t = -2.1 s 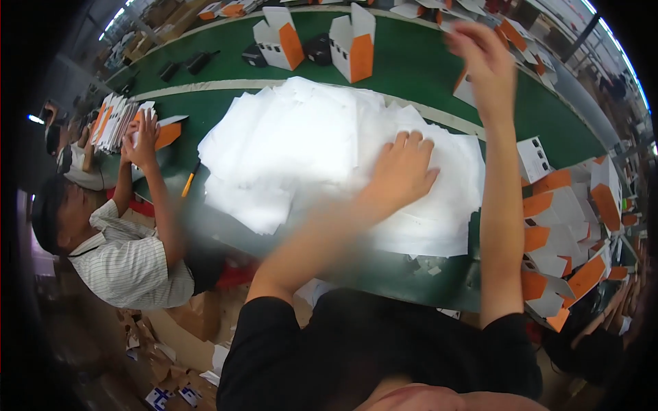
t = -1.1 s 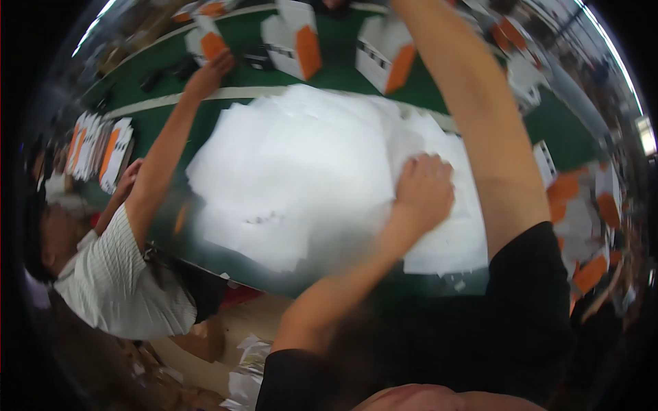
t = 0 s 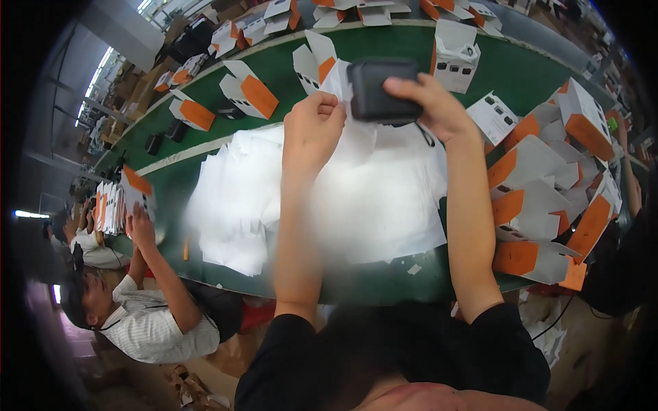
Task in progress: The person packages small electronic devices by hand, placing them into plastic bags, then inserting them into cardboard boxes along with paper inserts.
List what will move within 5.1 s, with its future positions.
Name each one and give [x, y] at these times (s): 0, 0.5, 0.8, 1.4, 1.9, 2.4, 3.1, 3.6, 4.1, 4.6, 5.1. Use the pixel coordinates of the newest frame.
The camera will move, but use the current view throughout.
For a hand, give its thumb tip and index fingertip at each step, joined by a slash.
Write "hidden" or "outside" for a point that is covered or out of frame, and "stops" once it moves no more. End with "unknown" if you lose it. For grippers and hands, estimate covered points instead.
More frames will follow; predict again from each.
black handheld device: [382, 90] [358, 88] hidden hidden hidden hidden hidden hidden hidden hidden hidden
black handheld device: [230, 109] [230, 109] [230, 109] [230, 109] [230, 109] [230, 109] [284, 97] [264, 85] [396, 83] [384, 105] [385, 93]
white plastic bag: [344, 103] [335, 89] [336, 122] [339, 14] [351, 64] [371, 56] stops
white plastic bag: hidden hidden hidden hidden hidden hidden hidden [353, 166] [354, 113] [350, 100] [328, 84]
white and orange cardboard box: [315, 64] [315, 64] [315, 64] [351, 72] [351, 71] [434, 63] stops
left hand: [340, 109]/[338, 108] [342, 98]/[343, 98] [323, 87]/[329, 85] [336, 47]/[326, 46] [338, 62]/[337, 64] [388, 169]/[371, 169] [374, 155]/[372, 148] [366, 149]/[366, 143] [366, 120]/[365, 115] [348, 92]/[345, 89] [351, 108]/[344, 107]
right hand: [390, 83]/[386, 79] [353, 74]/[359, 75] [367, 122]/[365, 83] [356, 34]/[370, 11] [379, 77]/[371, 61] [425, 61]/[419, 47] [277, 93]/[279, 79] [267, 101]/[261, 74] [405, 68]/[391, 77] [373, 112]/[385, 89] [373, 89]/[375, 80]

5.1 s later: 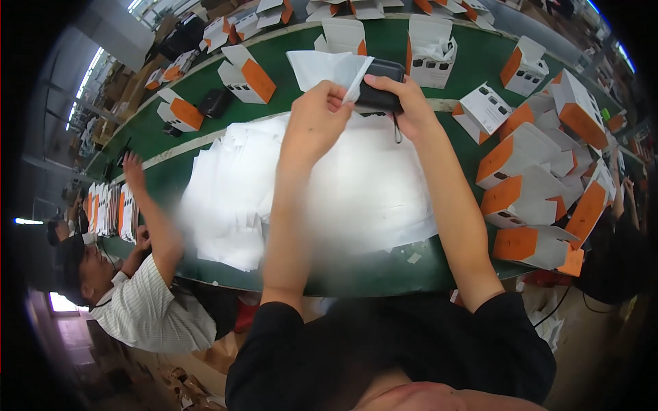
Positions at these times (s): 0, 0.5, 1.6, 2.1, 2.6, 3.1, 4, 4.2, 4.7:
black handheld device: [380, 86] [357, 92] hidden hidden hidden hidden hidden hidden hidden
black handheld device: [215, 103] [215, 103] [215, 103] [215, 103] [215, 103] [215, 103] [262, 46] [439, 48] [400, 107]
white plastic bag: [327, 74] [349, 97] [367, 31] [466, 56] stops
white plastic bag: hidden hidden hidden hidden [384, 169] [397, 170] [382, 164] [390, 147] [373, 114]
white and orange cardboard box: [341, 39] [341, 39] [375, 69] [383, 63] [461, 59] stops
left hand: [348, 99]/[341, 98] [340, 85]/[336, 85] [358, 43]/[352, 43] [360, 47]/[356, 50] [385, 152]/[375, 152] [414, 150]/[409, 148] [393, 136]/[389, 139] [391, 123]/[385, 127] [364, 89]/[361, 90]
right hand: [370, 81]/[371, 73] [365, 64]/[362, 68] [378, 40]/[373, 14] [386, 68]/[390, 47] [420, 55]/[421, 49] [229, 56]/[225, 57] [291, 40]/[300, 8] [453, 41]/[440, 39] [388, 105]/[396, 96]

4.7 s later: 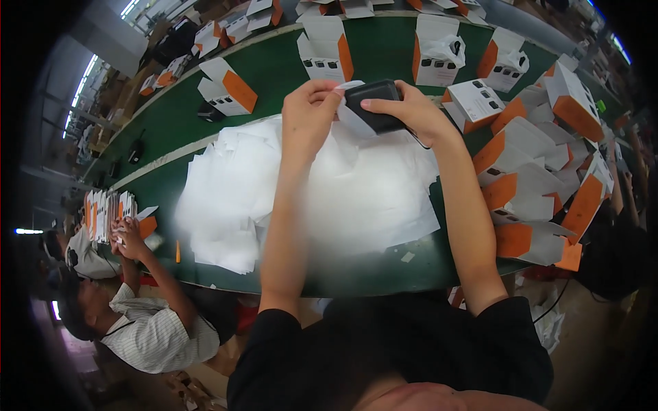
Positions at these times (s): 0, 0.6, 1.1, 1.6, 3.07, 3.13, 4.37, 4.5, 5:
black handheld device: [211, 111] [211, 111] [211, 111] [211, 111] [253, 94] [248, 95] [389, 139] [399, 124] hidden
white plastic bag: [352, 113] [338, 122] [313, 12] [330, 52] hidden hidden [414, 39] [414, 39] hidden
white plastic bag: hidden hidden hidden hidden [330, 159] [319, 153] [361, 143] [381, 147] [358, 133]
white and orange cardboard box: [325, 51] [325, 51] [351, 60] [355, 53] [423, 42] stops
left hand: [340, 88]/[339, 90] [322, 76]/[326, 74] [312, 35]/[302, 34] [317, 49]/[316, 52] [378, 144]/[377, 124] [377, 143]/[374, 119] [362, 115]/[361, 116] [380, 121]/[376, 123] [342, 87]/[349, 90]
right hand: [365, 103]/[377, 93] [369, 135]/[370, 97] [334, 31]/[346, 5] [344, 58]/[348, 40] [259, 92]/[253, 76] [252, 100]/[257, 85] [379, 140]/[403, 119] [380, 134]/[410, 107] [385, 169]/[398, 131]

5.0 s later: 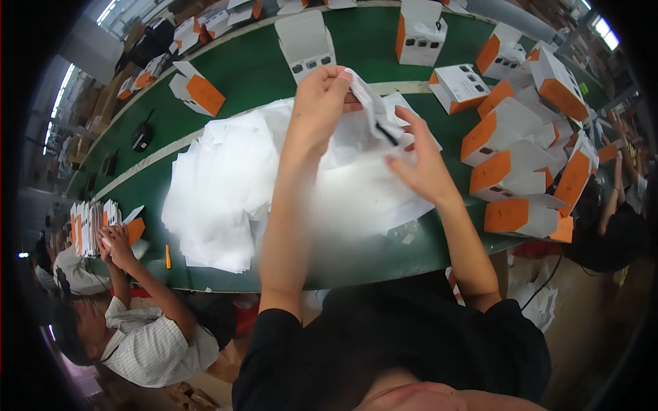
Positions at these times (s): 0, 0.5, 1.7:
white plastic bag: [362, 118] outside [361, 43]
white and orange cardboard box: [306, 47] [321, 55] [358, 47]
left hand: [350, 72]/[354, 76] [290, 37]/[280, 43] [372, 141]/[364, 133]
right hand: [391, 152]/[400, 116] [324, 12]/outside [377, 74]/[391, 50]

